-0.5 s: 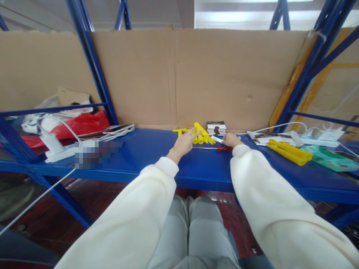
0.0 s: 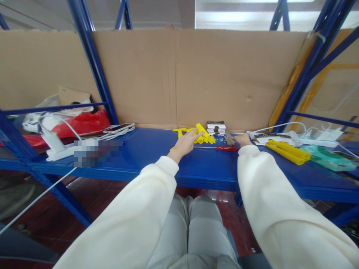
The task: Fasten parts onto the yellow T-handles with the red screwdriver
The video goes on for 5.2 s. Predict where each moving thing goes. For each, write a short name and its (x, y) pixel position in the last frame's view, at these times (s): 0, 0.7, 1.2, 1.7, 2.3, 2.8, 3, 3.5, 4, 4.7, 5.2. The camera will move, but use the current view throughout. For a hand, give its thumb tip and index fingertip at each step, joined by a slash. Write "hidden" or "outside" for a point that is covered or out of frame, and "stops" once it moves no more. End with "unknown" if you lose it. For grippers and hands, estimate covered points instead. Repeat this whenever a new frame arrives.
yellow T-handle: (196, 133) (197, 134) (197, 133) (198, 133) (198, 133) (198, 134) (198, 134) (204, 138) (206, 141) (206, 140) (200, 135)
small yellow clamp plate: hidden hidden hidden hidden hidden hidden hidden hidden (210, 144) (212, 142) (214, 131)
left hand: (191, 140)/(204, 130) (191, 141)/(205, 133) (191, 141)/(205, 132) (192, 141)/(205, 133) (191, 141)/(206, 132) (192, 141)/(206, 133) (192, 141)/(206, 133) (195, 146)/(209, 142) (197, 145)/(207, 142) (196, 147)/(210, 141) (191, 141)/(200, 134)
right hand: (230, 138)/(231, 138) (226, 145)/(229, 147) (226, 143)/(223, 145) (220, 139)/(220, 143) (221, 136)/(217, 141) (218, 140)/(216, 145) (218, 140)/(217, 143) (216, 139)/(213, 141) (211, 140)/(202, 135) (212, 139)/(204, 135) (214, 136)/(212, 135)

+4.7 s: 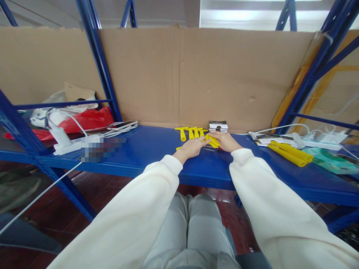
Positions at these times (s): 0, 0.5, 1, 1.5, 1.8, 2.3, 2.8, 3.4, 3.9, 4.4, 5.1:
yellow T-handle: (208, 140) (202, 135) (201, 134) (201, 135) (201, 138) (206, 137) (208, 135) (187, 125) (180, 131) stops
small yellow clamp plate: (214, 141) (216, 130) (215, 137) stops
left hand: (198, 146)/(212, 140) (193, 140)/(202, 134) (193, 140)/(200, 133) (193, 141)/(202, 134) (194, 142)/(199, 135) (197, 143)/(198, 136) (195, 141)/(195, 135) (180, 133)/(179, 130) (178, 137)/(175, 134) (177, 139)/(176, 134) (182, 141)/(186, 136)
right hand: (214, 139)/(206, 135) (216, 135)/(214, 134) (215, 137)/(215, 135) (211, 134)/(212, 134) (203, 136)/(202, 132) (220, 133)/(219, 129) (224, 129)/(224, 128) (219, 125)/(222, 127) (217, 126)/(219, 128) (215, 127)/(218, 129) (213, 128)/(217, 130)

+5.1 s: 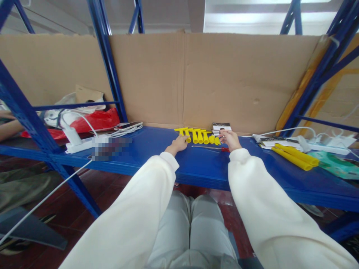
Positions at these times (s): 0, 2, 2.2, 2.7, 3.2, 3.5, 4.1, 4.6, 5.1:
yellow T-handle: hidden hidden (225, 115) (210, 130) (206, 135) (206, 139) (200, 137) (186, 131) (186, 139)
black and white card sleeve: hidden hidden (214, 108) (202, 126) (201, 129) (198, 129) (199, 128) (201, 131) (210, 129)
left hand: (185, 142)/(190, 137) (190, 126)/(184, 119) (196, 125)/(185, 115) (200, 133)/(198, 127) (202, 136)/(204, 131) (200, 135)/(202, 130) (196, 123)/(195, 125) (184, 120)/(187, 125) (187, 133)/(182, 123)

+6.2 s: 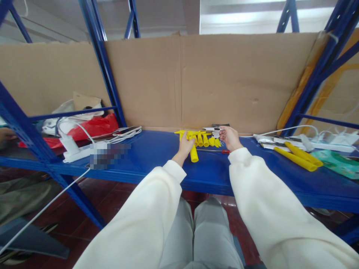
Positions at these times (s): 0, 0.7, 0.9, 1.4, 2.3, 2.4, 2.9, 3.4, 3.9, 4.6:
yellow T-handle: (192, 148) (197, 151) (198, 152) (197, 151) (186, 149) (186, 150) stops
red screwdriver: (224, 152) (224, 152) (224, 152) (224, 152) (225, 152) (226, 152) (227, 150) (228, 146) stops
black and white card sleeve: (214, 129) (221, 127) (219, 130) (222, 130) stops
left hand: (195, 137)/(187, 129) (200, 141)/(194, 131) (201, 141)/(195, 131) (200, 141)/(194, 131) (191, 140)/(192, 137) (192, 141)/(193, 138) (193, 143)/(195, 141) stops
right hand: (218, 127)/(221, 127) (227, 127)/(228, 125) (222, 131)/(225, 128) (224, 134)/(226, 128) (220, 150)/(222, 149) (220, 152)/(222, 151) (223, 151)/(223, 150) (225, 148)/(224, 147) stops

